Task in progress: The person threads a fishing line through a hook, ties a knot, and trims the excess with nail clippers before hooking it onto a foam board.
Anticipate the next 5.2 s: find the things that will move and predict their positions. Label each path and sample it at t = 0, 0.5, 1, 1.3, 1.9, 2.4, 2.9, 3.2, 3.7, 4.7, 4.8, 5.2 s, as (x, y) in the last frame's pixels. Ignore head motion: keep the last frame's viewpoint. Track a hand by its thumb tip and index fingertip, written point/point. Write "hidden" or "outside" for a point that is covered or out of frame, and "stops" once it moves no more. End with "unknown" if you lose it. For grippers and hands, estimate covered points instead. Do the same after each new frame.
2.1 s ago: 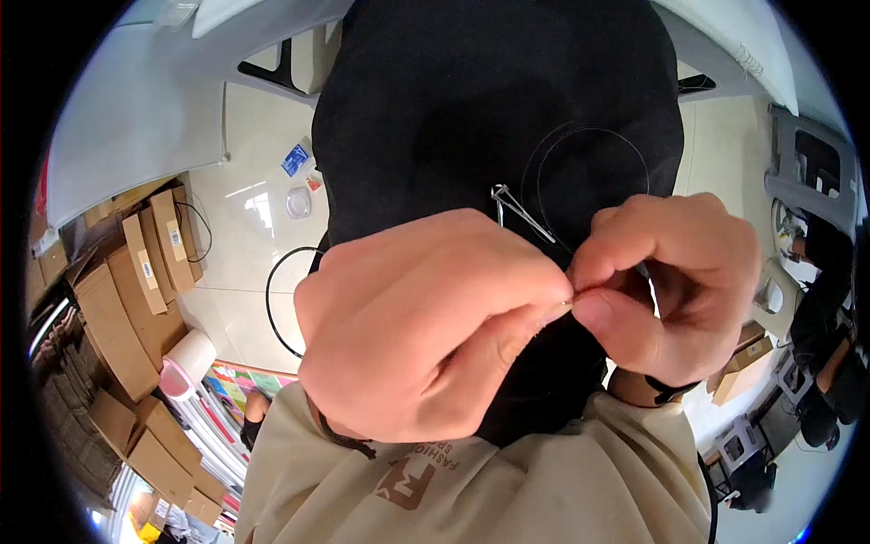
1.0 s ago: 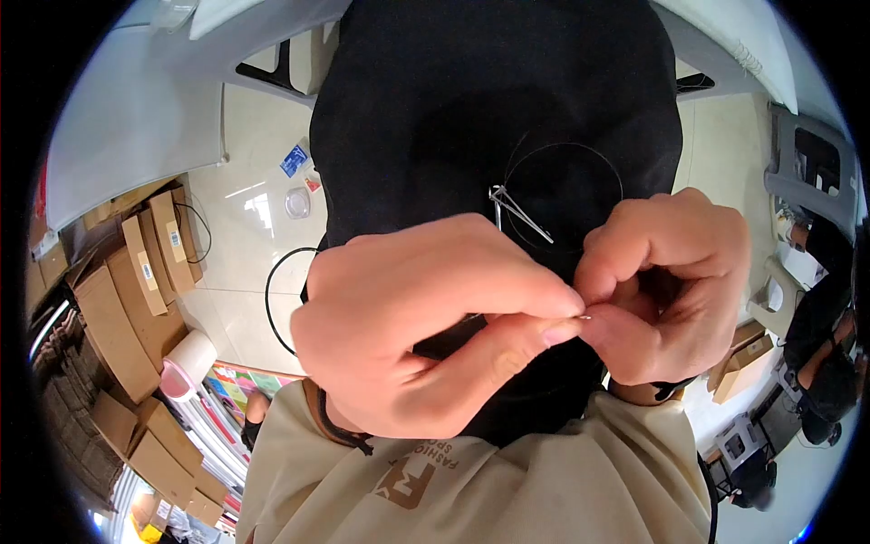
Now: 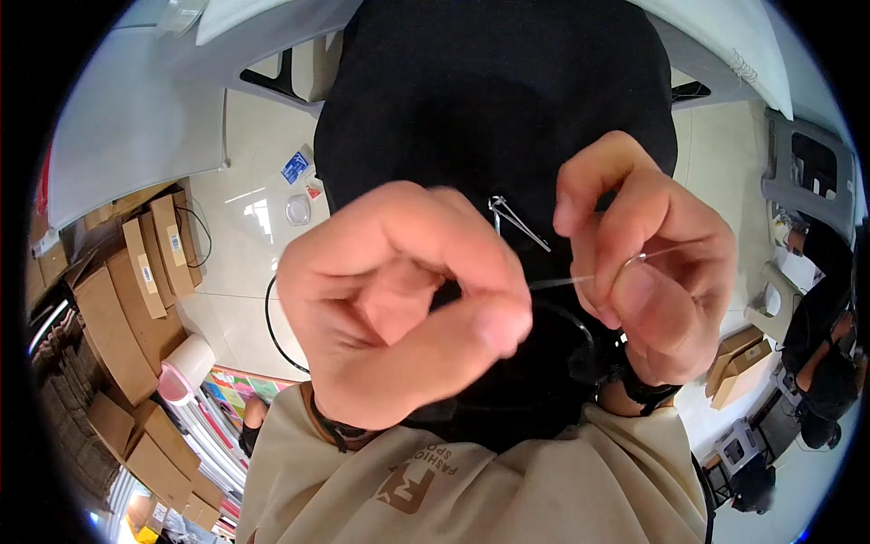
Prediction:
small metal fishing hook: (628, 264) (592, 252) (567, 241) (567, 247) (560, 266) (557, 271) (554, 260) (556, 250) (549, 251) (543, 269) (547, 266) (545, 259)
clear fishing line: (560, 282) (455, 76) (636, 113) (595, 107) (583, 141) (645, 173) (581, 128) (647, 156) (571, 148) (552, 168) (541, 160) (555, 337)
left hand: (509, 323)/(480, 274) (507, 254)/(507, 182) (506, 251)/(527, 171) (545, 265)/(533, 165) (545, 291)/(492, 191) (494, 268)/(525, 189) (482, 271)/(508, 184) (493, 270)/(518, 157) (544, 319)/(476, 201) (522, 276)/(494, 191) (512, 265)/(477, 184) (535, 298)/(506, 253)
right hand: (638, 281)/(601, 269) (593, 276)/(582, 267) (574, 268)/(571, 260) (573, 280)/(575, 265) (568, 294)/(573, 284) (568, 297)/(575, 289) (571, 288)/(578, 281) (567, 277)/(574, 270) (564, 281)/(571, 274) (566, 293)/(571, 290) (566, 290)/(574, 285) (563, 286)/(572, 278)

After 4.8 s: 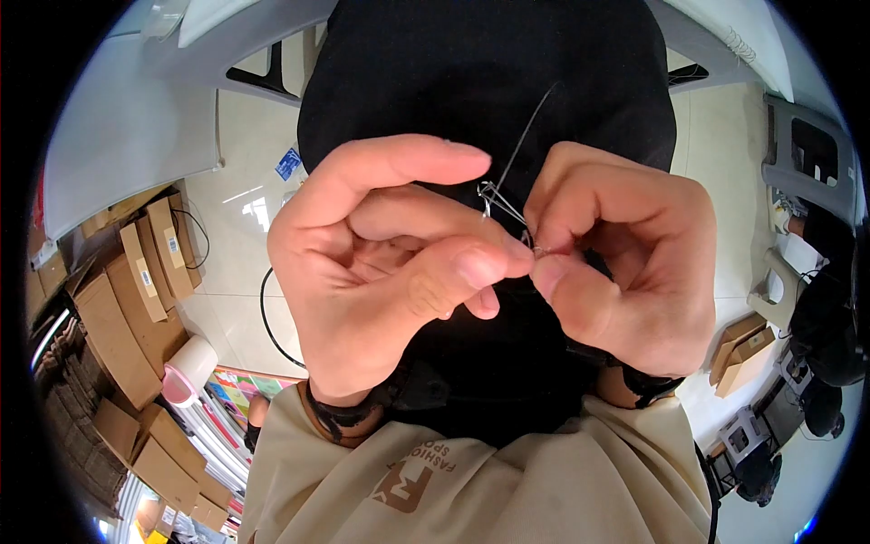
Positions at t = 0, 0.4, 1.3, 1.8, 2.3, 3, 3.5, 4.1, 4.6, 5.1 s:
small metal fishing hook: (537, 252) (534, 244) (523, 254) (525, 248) (533, 244) (539, 239) (551, 233) (538, 246) stops
clear fishing line: (523, 136) (545, 329) (571, 240) (602, 229) (641, 312) (523, 399) (555, 375) (636, 247) (657, 152) (652, 209)
left hand: (490, 249)/(453, 164) (518, 285)/(485, 237) (517, 287)/(501, 217) (526, 340)/(525, 276) (488, 383)/(529, 276) (443, 339)/(531, 282) (515, 349)/(544, 287) (516, 319)/(527, 274) (506, 286)/(470, 204) (501, 271)/(519, 238)
right hand: (558, 276)/(567, 271) (554, 273)/(565, 264) (550, 273)/(557, 272) (556, 274)/(565, 269) (556, 271)/(567, 268) (562, 267)/(571, 262) (573, 262)/(581, 258) (559, 274)/(570, 267) stops

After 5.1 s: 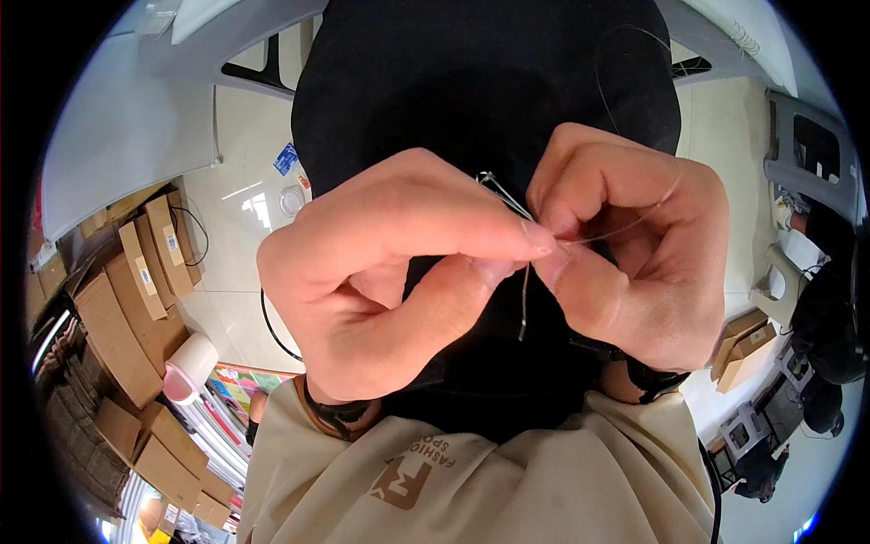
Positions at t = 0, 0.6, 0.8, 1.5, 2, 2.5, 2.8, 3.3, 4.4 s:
small metal fishing hook: (541, 238) (537, 239) (539, 236) (540, 246) (532, 253) (531, 254) (527, 256) (546, 279) (545, 336)
clear fishing line: (659, 201) (668, 118) (589, 99) (624, 225) (699, 238) (698, 237) (701, 245) (667, 139) (659, 146)
left hand: (499, 266)/(518, 231) (496, 291)/(517, 279) (489, 301)/(519, 276) (504, 280)/(504, 209) (500, 266)/(475, 177) (494, 250)/(465, 186) (493, 250)/(456, 196) (520, 276)/(503, 292) (545, 305)/(471, 336)
right hand: (557, 266)/(566, 260) (561, 266)/(572, 263) (562, 265)/(573, 262) (559, 274)/(568, 268) (549, 280)/(554, 273) (550, 281)/(555, 275) (548, 281)/(554, 270) (568, 303)/(577, 287) (561, 341)/(574, 322)

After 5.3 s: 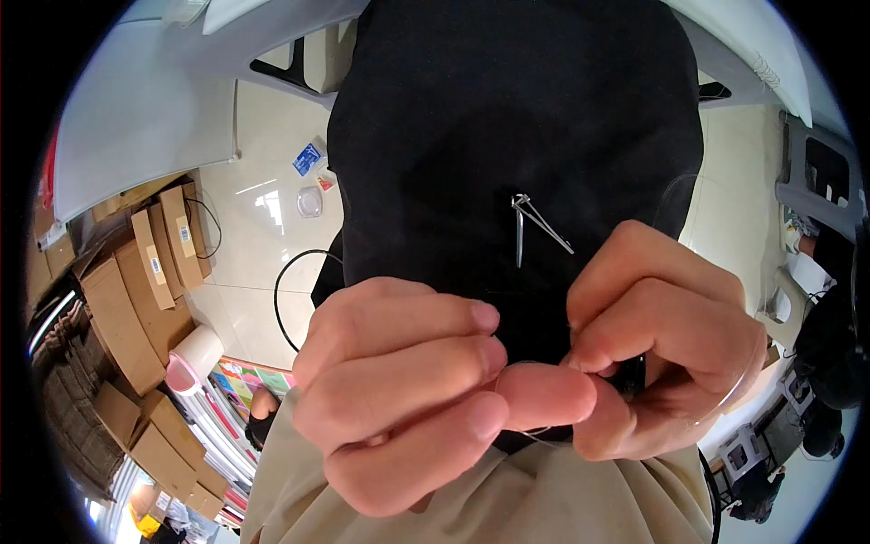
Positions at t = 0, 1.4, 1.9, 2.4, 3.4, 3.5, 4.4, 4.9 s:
small metal fishing hook: hidden (597, 277) (598, 283) (592, 277) (561, 286) (560, 287) (562, 282) (562, 280)
clear fishing line: (727, 394) (665, 191) (667, 164) (661, 153) (654, 159) (652, 160) (670, 299) (529, 424)
left hand: (592, 400)/(518, 415) (523, 310)/(538, 230) (556, 361)/(541, 305) (513, 397)/(508, 348) (544, 321)/(555, 221) (542, 323)/(559, 229) (527, 316)/(532, 314) (508, 368)/(541, 330)
right hand: (571, 379)/(587, 360) (602, 307)/(611, 299) (611, 307)/(605, 302) (603, 305)/(601, 299) (573, 317)/(579, 305) (575, 316)/(581, 304) (567, 314)/(580, 306) (571, 309)/(583, 302)

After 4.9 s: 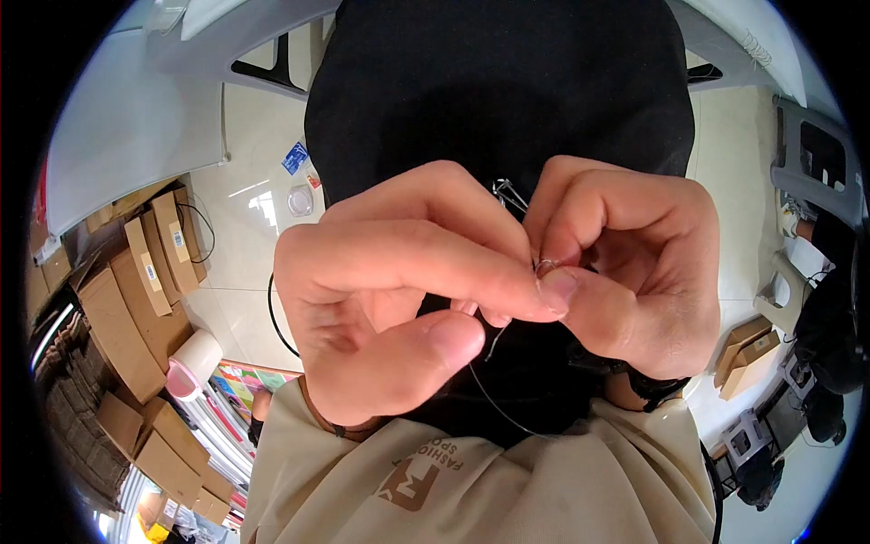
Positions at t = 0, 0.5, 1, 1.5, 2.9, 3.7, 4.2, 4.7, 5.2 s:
clear fishing line: (510, 419) (489, 405) (543, 410) (579, 389) (559, 340) (669, 281) (661, 263) (657, 238) (533, 288)
left hand: (475, 358)/(517, 316) (463, 377)/(509, 335) (478, 346)/(489, 336) (473, 355)/(474, 343) (534, 310)/(534, 256) (510, 331)/(519, 312) (487, 346)/(525, 316) (525, 330)/(528, 298) (511, 312)/(506, 261)
right hand: (555, 294)/(568, 286) (566, 294)/(571, 294) (565, 300)/(571, 296) (575, 298)/(573, 295) (564, 304)/(568, 293) (562, 300)/(569, 295) stops

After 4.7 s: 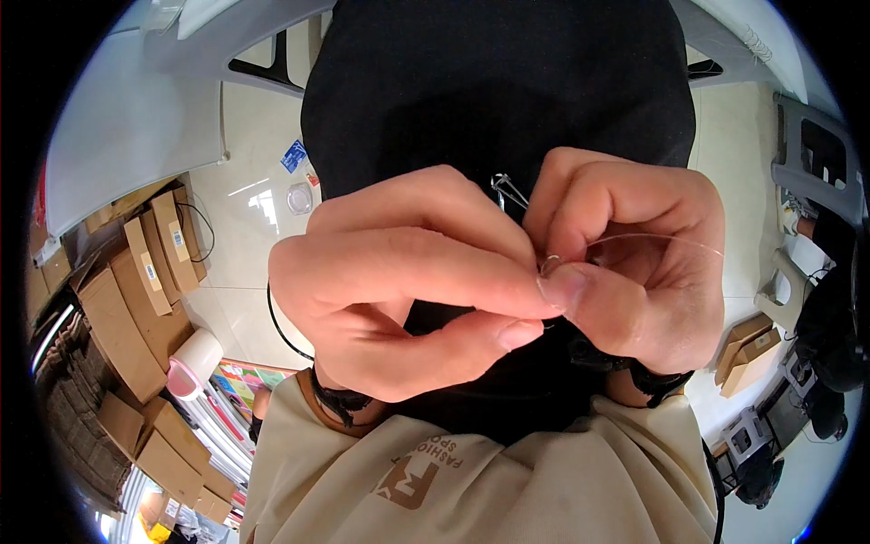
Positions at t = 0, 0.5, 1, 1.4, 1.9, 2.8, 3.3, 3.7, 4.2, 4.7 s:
small metal fishing hook: (548, 260) (549, 265) (552, 272) (558, 309) (547, 354) (587, 366) (578, 383) hidden hidden hidden
clear fishing line: (659, 237) (531, 288) (549, 115) (694, 297) (377, 61) (442, 3) (601, 64) (460, 40) (498, 71) outside
left hand: (524, 331)/(527, 299) (509, 314)/(503, 260) (491, 287)/(482, 249) (517, 312)/(505, 329) (509, 370)/(437, 336) (497, 427)/(480, 376) (558, 432)/(488, 455) (526, 432)/(445, 412) outside outside
right hand: (560, 292)/(574, 292) (564, 296)/(571, 291) (563, 303)/(573, 296) (571, 333)/(582, 316) (517, 339)/(561, 318) (568, 381)/(586, 356) (566, 401)/(583, 387) (495, 371)/(534, 343) (378, 482)/(501, 492) (438, 537)/outside

